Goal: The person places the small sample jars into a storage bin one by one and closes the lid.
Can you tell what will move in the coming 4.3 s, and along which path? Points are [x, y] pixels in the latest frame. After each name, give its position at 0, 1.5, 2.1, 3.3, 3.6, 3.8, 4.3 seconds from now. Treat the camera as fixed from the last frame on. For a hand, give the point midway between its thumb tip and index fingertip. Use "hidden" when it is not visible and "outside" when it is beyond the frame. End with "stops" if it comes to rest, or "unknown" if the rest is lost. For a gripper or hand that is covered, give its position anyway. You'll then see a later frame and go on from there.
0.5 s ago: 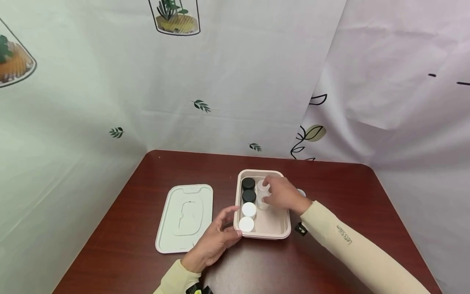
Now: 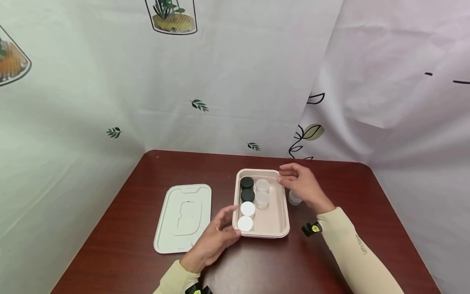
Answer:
small clear plastic jar: [295, 198] [297, 196] [298, 190] [269, 196] [265, 203] [263, 207] [262, 212]
right hand: [277, 175] [295, 196] [297, 189] [268, 196] [263, 204] [261, 209] [261, 215]

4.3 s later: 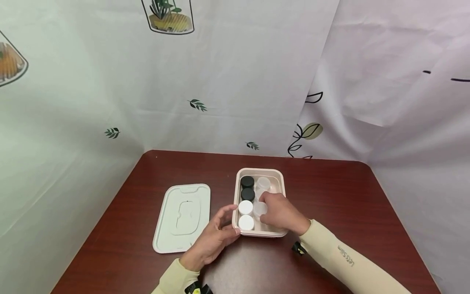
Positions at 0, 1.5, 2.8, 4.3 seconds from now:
white plastic bin lid: [182, 217] [182, 217] [183, 217] [208, 202]
left hand: [235, 221] [228, 217] [148, 235] [175, 219]
right hand: [260, 214] [247, 204] [200, 233] [232, 202]

